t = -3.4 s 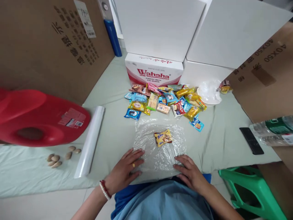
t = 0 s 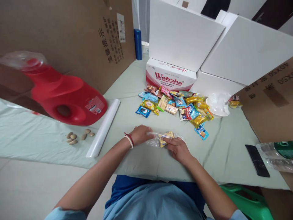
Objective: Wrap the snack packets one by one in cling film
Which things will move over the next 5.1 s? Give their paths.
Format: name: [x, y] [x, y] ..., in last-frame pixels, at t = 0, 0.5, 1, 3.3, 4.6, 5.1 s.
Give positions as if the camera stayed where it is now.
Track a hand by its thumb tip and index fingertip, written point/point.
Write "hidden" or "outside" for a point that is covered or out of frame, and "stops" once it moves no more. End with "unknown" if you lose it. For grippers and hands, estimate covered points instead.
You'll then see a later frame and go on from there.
clear cling film sheet: [163, 139] [171, 137] [171, 142] hidden [228, 106] [228, 105]
left hand: [155, 132]/[149, 134] [167, 135]/[170, 137] [169, 141]/[163, 136] unknown
right hand: [171, 147]/[168, 151] [174, 154]/[167, 154] [182, 144]/[182, 144] [242, 102]/[243, 103] [231, 107]/[233, 103] unknown

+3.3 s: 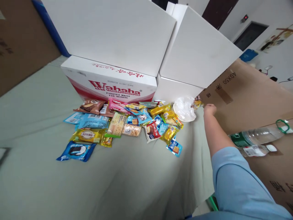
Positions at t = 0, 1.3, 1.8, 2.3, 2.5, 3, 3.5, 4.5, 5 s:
clear cling film sheet: hidden hidden hidden [164, 130] [135, 156] [130, 160] [133, 162] [133, 167] [134, 162]
right hand: [204, 103]/[205, 104] [196, 109]/[197, 105] unknown

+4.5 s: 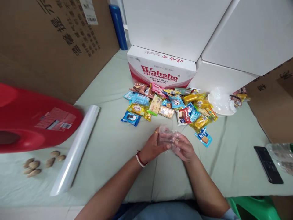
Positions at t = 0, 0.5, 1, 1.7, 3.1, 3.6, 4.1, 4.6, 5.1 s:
clear cling film sheet: [168, 137] [169, 134] [164, 133] [165, 129] [162, 141] [167, 142] [163, 146] [165, 154] [163, 149]
left hand: [169, 143]/[165, 127] [154, 130]/[150, 129] [144, 123]/[139, 121] [151, 136]/[158, 135] [173, 148]/[168, 147] [148, 142]/[144, 144] [149, 158]/[146, 148] [148, 138]/[147, 141] [138, 143]/[133, 135]
right hand: [176, 141]/[172, 138] [188, 127]/[189, 129] [189, 124]/[190, 127] [185, 127]/[184, 129] [177, 144]/[176, 148] [190, 153]/[188, 155] [170, 138]/[170, 140] [182, 143]/[182, 144] [184, 146]/[186, 138]

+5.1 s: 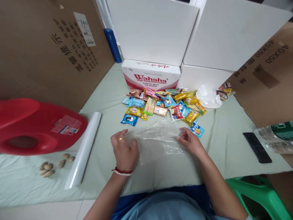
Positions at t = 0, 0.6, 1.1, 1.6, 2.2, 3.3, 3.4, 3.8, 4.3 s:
clear cling film sheet: [159, 142] [168, 145] [166, 156] [169, 153] [166, 147] [171, 154] [171, 149] [162, 153] [168, 150]
left hand: [136, 138]/[132, 132] [147, 154]/[151, 154] [152, 182]/[161, 175] unknown
right hand: [177, 138]/[179, 131] [190, 145]/[190, 147] [172, 149]/[167, 144] [156, 151]/[151, 142] [178, 140]/[179, 132] [143, 187]/[142, 185] [150, 172]/[147, 169] [171, 145]/[170, 137] [137, 169]/[135, 154]

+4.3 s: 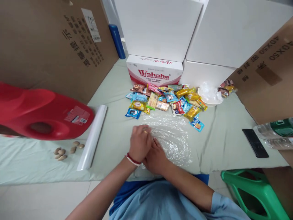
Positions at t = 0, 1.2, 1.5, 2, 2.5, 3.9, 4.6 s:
clear cling film sheet: [168, 142] [161, 146] stops
green-edged cracker packet: [152, 101] [158, 108] [163, 138] [165, 137] [165, 137] [163, 136] [162, 134]
left hand: [149, 133]/[152, 130] [153, 127]/[157, 121] [150, 127]/[156, 121] [153, 126]/[155, 119] [153, 126]/[154, 119] [154, 126]/[155, 119] [153, 128]/[155, 120]
right hand: [140, 158]/[138, 144] [165, 110]/[160, 106] [174, 138]/[167, 139] [173, 119]/[170, 118] [159, 104]/[161, 103] [169, 143]/[165, 131] [169, 139]/[163, 127]

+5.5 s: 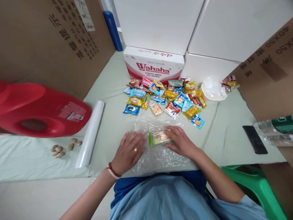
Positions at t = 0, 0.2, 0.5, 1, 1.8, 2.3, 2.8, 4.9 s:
clear cling film sheet: [160, 147] [160, 147] [161, 148] [157, 134] [156, 134] [162, 139] [164, 139] [233, 102]
green-edged cracker packet: [160, 137] [163, 139] [163, 139] [163, 139] [165, 138] [162, 138] [161, 140] [233, 102]
left hand: [142, 150]/[148, 138] [140, 178]/[145, 163] [134, 173]/[141, 172] [138, 132]/[137, 130] [160, 144]/[167, 139] [149, 151]/[157, 152] [148, 140]/[142, 141] unknown
right hand: [167, 147]/[163, 132] [181, 167]/[176, 153] [185, 167]/[181, 167] [180, 129]/[178, 130] [160, 121]/[159, 122] [162, 150]/[159, 150] [161, 161]/[166, 157] [235, 106]/[235, 101]

